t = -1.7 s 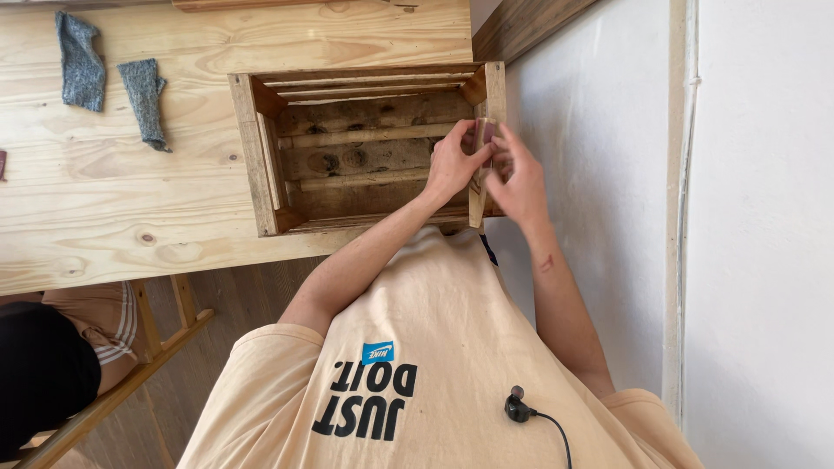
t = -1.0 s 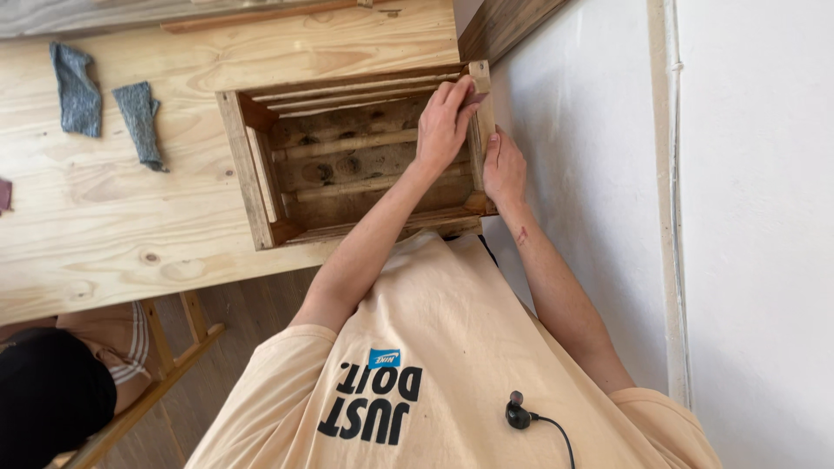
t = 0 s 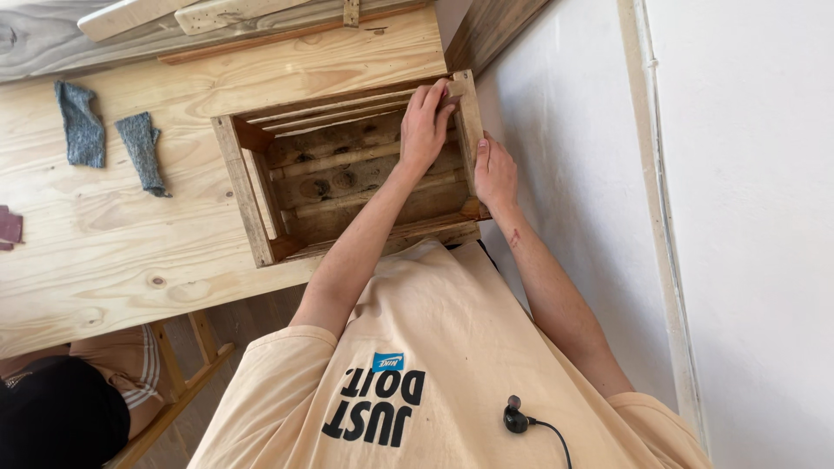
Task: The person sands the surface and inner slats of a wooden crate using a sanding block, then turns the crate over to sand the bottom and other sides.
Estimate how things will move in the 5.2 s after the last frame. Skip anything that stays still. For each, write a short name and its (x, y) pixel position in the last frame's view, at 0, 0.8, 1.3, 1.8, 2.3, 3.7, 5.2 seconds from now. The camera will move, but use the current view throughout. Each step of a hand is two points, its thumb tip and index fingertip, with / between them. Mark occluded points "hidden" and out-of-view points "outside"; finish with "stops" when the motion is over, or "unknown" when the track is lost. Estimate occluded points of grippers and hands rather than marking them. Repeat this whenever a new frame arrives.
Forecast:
wooden sanding block with maroon sandpaper: (446, 99) (463, 116) (475, 138) (461, 137) (473, 146) (465, 122) (458, 111)
left hand: (448, 104)/(448, 82) (469, 125)/(471, 99) (481, 147)/(485, 125) (467, 147)/(471, 124) (477, 156)/(480, 134) (477, 132)/(478, 114) (481, 112)/(490, 90)
right hand: (484, 140)/(484, 131) (495, 138)/(485, 131) (499, 141)/(485, 137) (503, 140)/(483, 137) (505, 136)/(493, 131) (504, 135)/(497, 128) (490, 166)/(481, 165)

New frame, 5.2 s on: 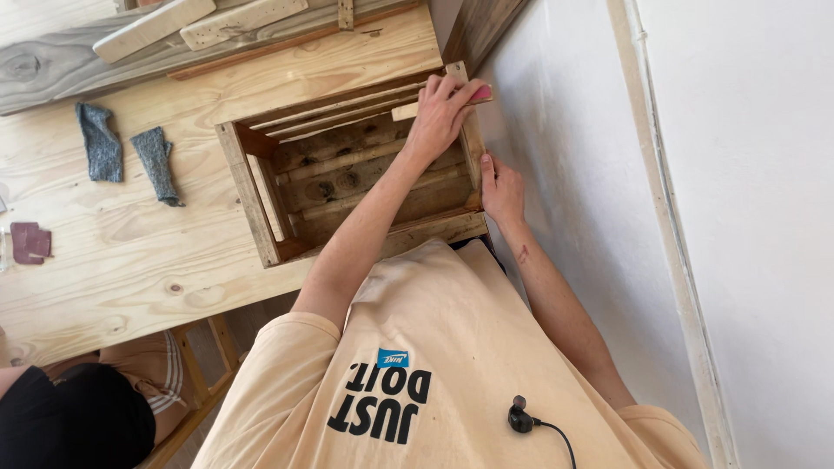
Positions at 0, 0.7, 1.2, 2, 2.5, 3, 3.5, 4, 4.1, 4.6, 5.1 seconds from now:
wooden sanding block with maroon sandpaper: (450, 103) (436, 105) (442, 95) (440, 136) (457, 148) (470, 149) (472, 153) (465, 167) (441, 155) (435, 135) (467, 158)
left hand: (473, 103)/(480, 80) (453, 102)/(457, 79) (463, 94)/(474, 73) (463, 142)/(470, 119) (481, 155)/(490, 134) (497, 159)/(505, 137) (497, 162)/(506, 142) (490, 175)/(497, 155) (461, 168)/(470, 144) (454, 138)/(457, 117) (493, 161)/(497, 138)
right hand: (486, 156)/(478, 157) (487, 153)/(483, 148) (486, 154)/(478, 149) (488, 150)/(482, 147) (499, 154)/(487, 151) (503, 154)/(482, 170) (500, 160)/(482, 177) (501, 165)/(484, 171) (502, 160)/(484, 158) (502, 157)/(488, 154) (505, 159)/(486, 172)

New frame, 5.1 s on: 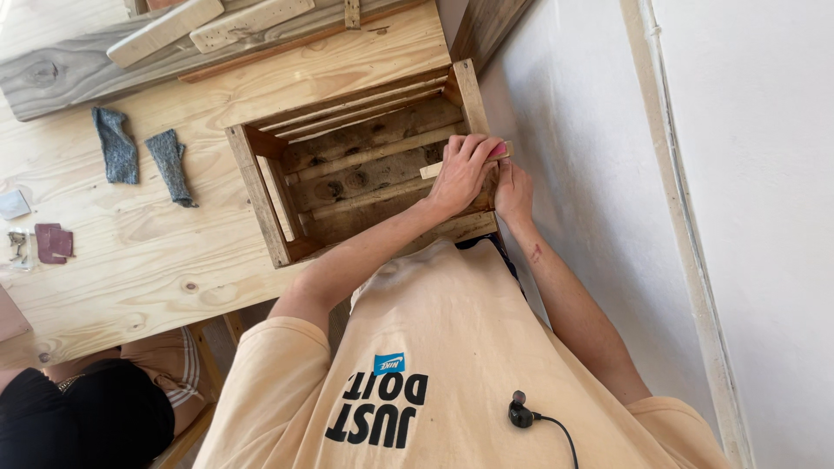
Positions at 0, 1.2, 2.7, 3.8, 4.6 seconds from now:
wooden sanding block with maroon sandpaper: (470, 159) (451, 154) (472, 183) (486, 182) (515, 174)
left hand: (497, 162)/(500, 138) (475, 156)/(477, 133) (494, 193)/(502, 172) (497, 201)/(479, 165) (303, 177)/(249, 159)
right hand: (509, 159)/(490, 172) (502, 156)/(488, 153) (520, 158)/(494, 153) (473, 194)/(500, 166) (519, 173)/(521, 146)

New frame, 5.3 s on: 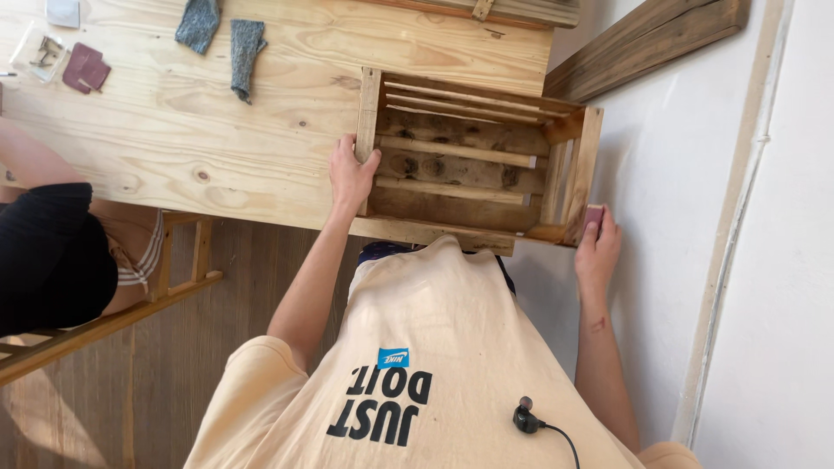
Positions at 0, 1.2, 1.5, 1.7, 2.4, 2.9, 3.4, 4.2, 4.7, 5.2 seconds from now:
slatted wooden crate: (474, 159) (499, 179) (496, 176) (493, 170) (487, 161) (488, 168) stops
wooden sanding block with maroon sandpaper: (593, 224) (477, 173) (442, 121) (433, 104) (433, 94) (424, 124) (425, 118) (424, 81) (418, 62) (420, 83)
left hand: (379, 155)/(360, 139) (403, 136)/(399, 149) (405, 138)/(399, 128) (412, 95)/(412, 90) (408, 90)/(418, 75) (405, 95)/(417, 78) (406, 98)/(419, 80) (426, 98)/(411, 97) (425, 95)/(412, 89) (426, 104)/(412, 96)
right hand: (595, 223)/(606, 205) (475, 178)/(476, 152) (437, 119)/(453, 80) (431, 100)/(440, 77) (432, 88)/(436, 70) (423, 115)/(432, 95) (424, 98)/(435, 76) (423, 77)/(424, 60) (418, 60)/(416, 38) (420, 86)/(416, 63)

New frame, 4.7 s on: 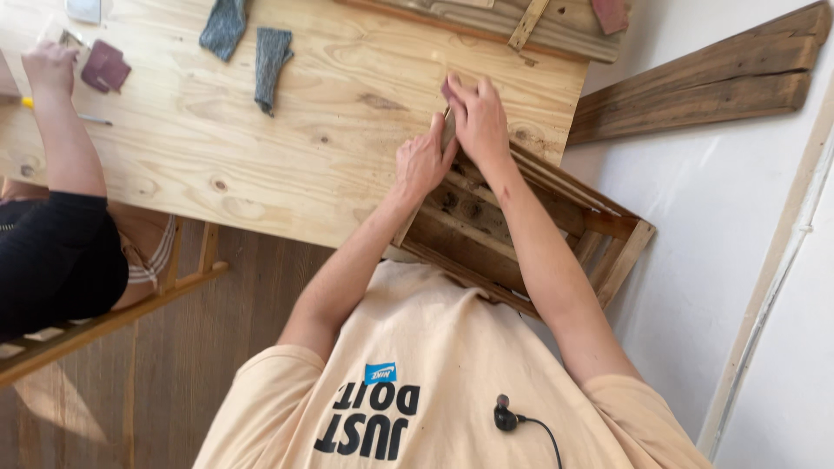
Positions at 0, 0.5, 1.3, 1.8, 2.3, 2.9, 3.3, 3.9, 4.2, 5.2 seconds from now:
wooden sanding block with maroon sandpaper: (451, 99) (451, 121) (450, 112) (501, 179) (488, 180) (465, 110) (440, 123) (435, 129) (430, 117) hidden
left hand: (455, 135)/(442, 126) (456, 142)/(441, 131) (455, 144)/(440, 136) (455, 140)/(445, 108) (458, 152)/(462, 102) (430, 175)/(428, 133) (436, 185)/(426, 137) (426, 205)/(412, 195) (425, 200)/(412, 192) (408, 231)/(391, 204)
right hand: (451, 98)/(450, 75) (451, 124)/(448, 100) (446, 109)/(447, 89) (503, 172)/(505, 148) (486, 160)/(491, 138) (467, 82)/(480, 63) (433, 117)/(437, 94) (442, 131)/(438, 137) (430, 116)/(435, 126) (428, 159)/(423, 155)

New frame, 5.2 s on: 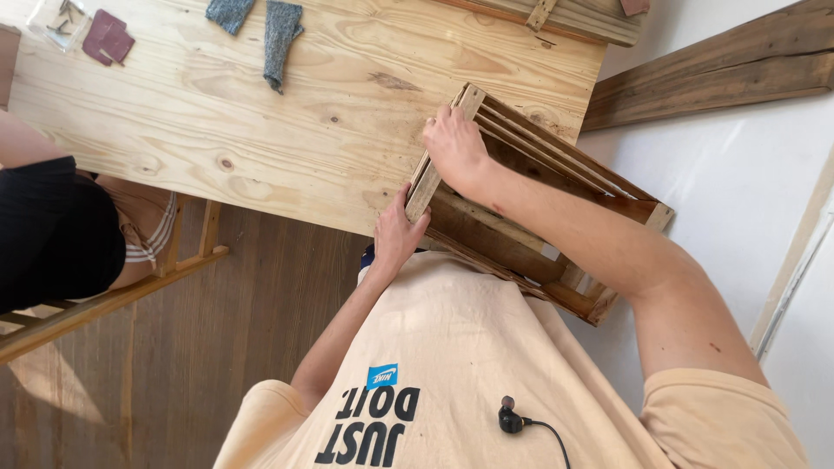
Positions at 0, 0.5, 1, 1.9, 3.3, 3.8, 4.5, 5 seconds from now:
wooden sanding block with maroon sandpaper: hidden hidden hidden hidden (402, 216) (394, 206) (463, 217) (447, 185)
left hand: (426, 211)/(409, 183) (427, 215)/(411, 184) (431, 214)/(412, 185) (427, 217)/(408, 184) (427, 228)/(412, 219) (417, 228)/(403, 223) (431, 243)/(409, 185) (426, 188)/(427, 170)
right hand: (450, 137)/(444, 132) (429, 160)/(415, 158) (419, 151)/(415, 149) (420, 142)/(413, 147) (404, 220)/(394, 211) (393, 214)/(383, 202) (471, 224)/(458, 214) (443, 194)/(447, 177)

